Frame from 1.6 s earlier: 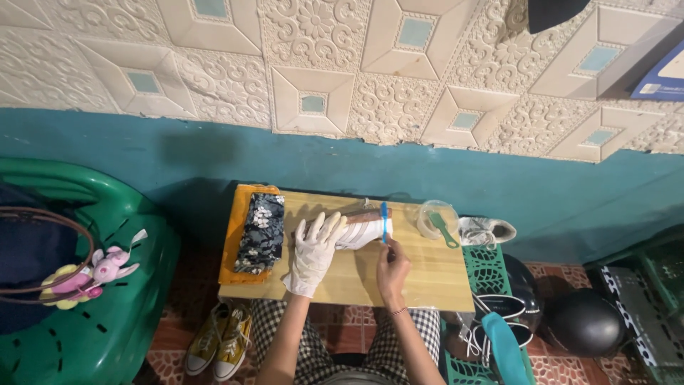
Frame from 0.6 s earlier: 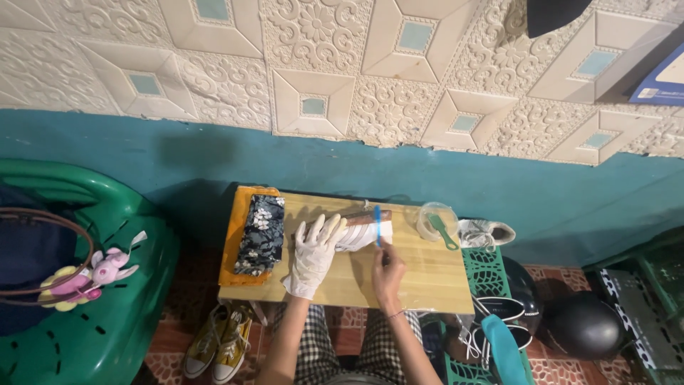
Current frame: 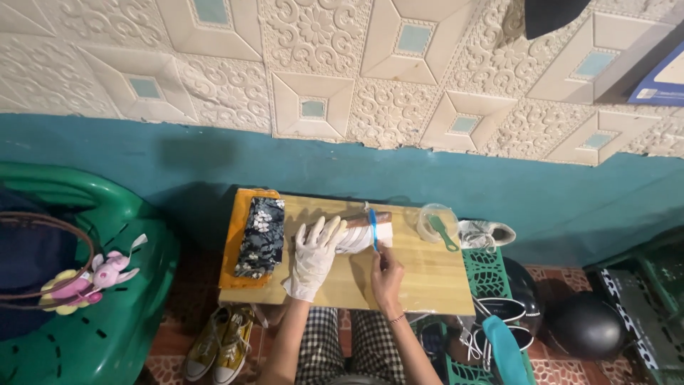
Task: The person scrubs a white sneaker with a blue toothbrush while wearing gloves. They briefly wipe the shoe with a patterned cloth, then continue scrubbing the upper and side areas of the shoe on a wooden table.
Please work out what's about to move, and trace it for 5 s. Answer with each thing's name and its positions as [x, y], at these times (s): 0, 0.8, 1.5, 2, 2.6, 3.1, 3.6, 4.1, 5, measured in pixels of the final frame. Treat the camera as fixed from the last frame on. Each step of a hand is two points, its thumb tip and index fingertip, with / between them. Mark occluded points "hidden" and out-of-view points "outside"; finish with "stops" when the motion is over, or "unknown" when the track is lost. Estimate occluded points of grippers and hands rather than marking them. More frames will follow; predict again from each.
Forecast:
white sneaker with brown sole: [347, 234] [348, 234] [308, 240] [262, 249] [251, 255] stops
blue toothbrush: [374, 233] [391, 234] [346, 242] [342, 245] [331, 264] [337, 274] stops
dark floral cloth: [260, 237] [260, 237] [260, 237] [260, 237] [267, 224] [267, 232] [259, 238] [239, 247] [232, 232]
left hand: [332, 240]/[345, 224] [332, 243]/[345, 224] [322, 233]/[311, 212] [282, 234]/[279, 236] [266, 232]/[254, 232] [262, 228]/[257, 220] [246, 248]/[243, 227] [227, 217]/[232, 218] [198, 231]/[195, 228]
right hand: [377, 255]/[376, 243] [390, 253]/[390, 242] [355, 262]/[356, 248] [350, 261]/[353, 248] [329, 256]/[330, 237] [274, 218]/[278, 220] [250, 221]/[256, 216] [232, 233]/[239, 222] [261, 221]/[256, 207]

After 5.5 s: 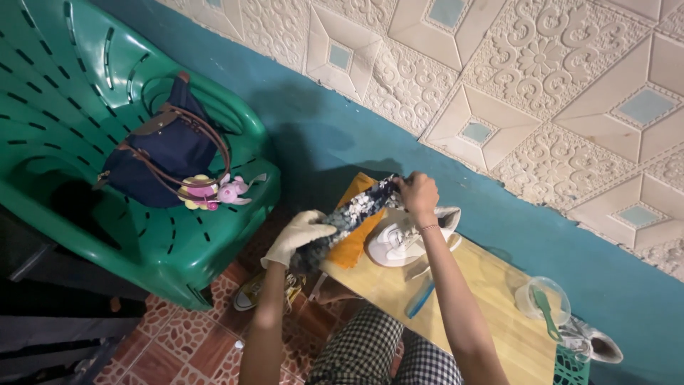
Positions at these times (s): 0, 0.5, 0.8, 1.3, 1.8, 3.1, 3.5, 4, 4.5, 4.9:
white sneaker with brown sole: [409, 237] [409, 237] [409, 237] [409, 237] [409, 237] [460, 237] [467, 236] [503, 271] [493, 279] [485, 274]
blue toothbrush: [425, 292] [425, 292] [425, 292] [425, 292] [425, 292] [428, 290] [471, 272] [497, 273] [510, 243] [487, 254]
dark floral cloth: [351, 216] [365, 211] [361, 222] [369, 211] [360, 214] stops
left hand: [342, 229]/[330, 219] [360, 206]/[354, 198] [371, 199]/[366, 199] [375, 202]/[367, 178] [333, 208]/[359, 198] [447, 261]/[441, 206] [436, 247]/[436, 202] [462, 283]/[446, 236] [456, 292]/[448, 245] [464, 281]/[467, 244]
right hand: [395, 181]/[407, 184] [399, 178]/[401, 169] [384, 197]/[381, 190] [375, 207]/[397, 186] [391, 216]/[384, 197] [425, 283]/[431, 287] [471, 279]/[465, 274] [470, 276]/[482, 273] [502, 253]/[507, 248] [473, 270]/[484, 259]

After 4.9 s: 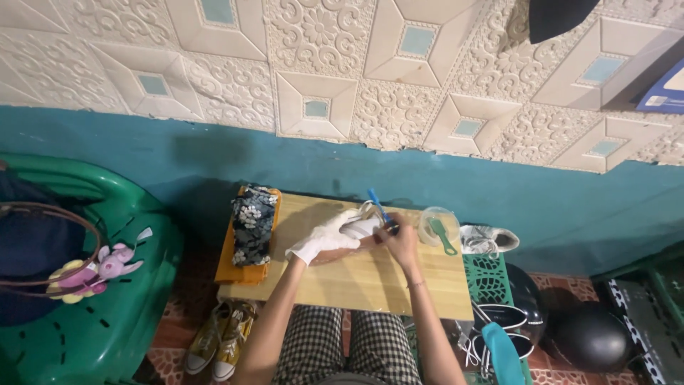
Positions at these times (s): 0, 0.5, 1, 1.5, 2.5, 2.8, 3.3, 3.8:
blue toothbrush: [382, 212] [382, 216] [383, 217] [394, 229] [373, 236] [384, 230] [387, 226] [390, 225]
left hand: [365, 246]/[359, 212] [352, 210]/[349, 214] [371, 248]/[364, 220] [352, 244]/[356, 226] [343, 251]/[338, 229] stops
right hand: [377, 231]/[383, 217] [377, 234]/[381, 222] [378, 234]/[382, 223] [400, 250]/[399, 237] [382, 234]/[379, 232] [396, 225]/[391, 223] [395, 222]/[392, 218] [399, 222]/[395, 217]

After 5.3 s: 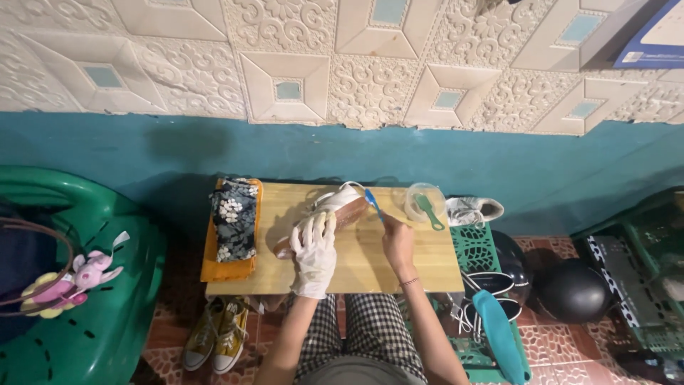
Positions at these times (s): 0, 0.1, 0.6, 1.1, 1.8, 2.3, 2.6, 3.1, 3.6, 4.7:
white sneaker with brown sole: [324, 221] [324, 221] [321, 222] [320, 221] [318, 222] [318, 221] [318, 223] [324, 222] [336, 218] [340, 224]
blue toothbrush: [377, 211] [372, 210] [372, 213] [368, 214] [365, 215] [362, 213] [360, 212] [385, 207] [396, 213] [390, 210]
left hand: [328, 231]/[333, 213] [329, 228]/[334, 208] [334, 229]/[339, 207] [336, 229]/[340, 209] [336, 231]/[341, 211] [337, 232]/[343, 212] [337, 233]/[343, 214] [344, 229]/[339, 202] [356, 213]/[337, 194] [340, 224]/[336, 204]
right hand: [387, 223]/[378, 211] [381, 225]/[370, 212] [379, 235]/[369, 221] [376, 233]/[366, 220] [375, 235]/[365, 222] [371, 234]/[360, 220] [369, 231]/[359, 219] [392, 228]/[386, 212] [399, 236]/[398, 221] [397, 235]/[395, 218]

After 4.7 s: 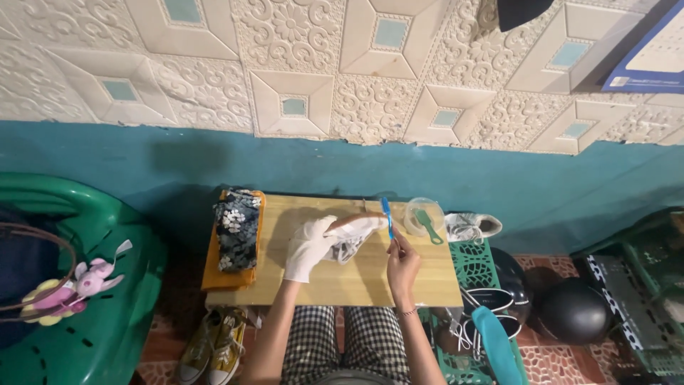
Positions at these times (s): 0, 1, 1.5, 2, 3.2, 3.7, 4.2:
blue toothbrush: [389, 221] [350, 237] [347, 237] [350, 236] [343, 238] [346, 239] [352, 236]
right hand: [395, 245]/[394, 229] [351, 262]/[347, 245] [350, 261]/[346, 245] [353, 261]/[349, 246] [349, 262]/[343, 249] [353, 264]/[349, 243] [359, 257]/[356, 239]

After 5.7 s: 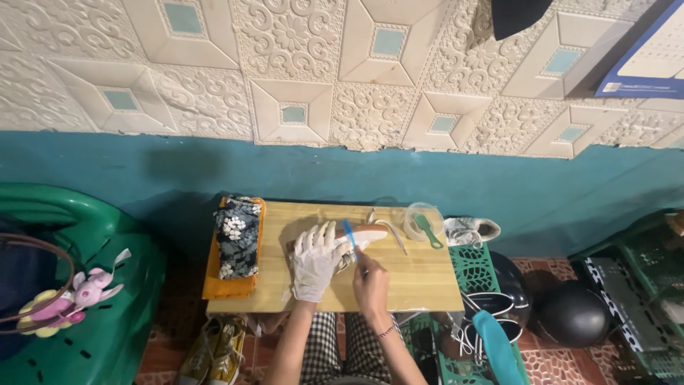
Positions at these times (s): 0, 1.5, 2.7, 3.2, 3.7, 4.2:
white sneaker with brown sole: [339, 242] [339, 243] [331, 243] [323, 239] stops
blue toothbrush: [354, 243] [378, 238] [383, 231] [368, 225] [367, 222] [364, 216]
left hand: [347, 244]/[332, 222] [351, 245]/[332, 224] [360, 231]/[362, 218] [344, 226]/[344, 215] [352, 225]/[346, 212] [349, 223]/[343, 213]
right hand: [360, 264]/[357, 247] [380, 260]/[377, 245] [399, 248]/[388, 235] [385, 234]/[373, 224] [374, 227]/[370, 221] [363, 215]/[361, 211]

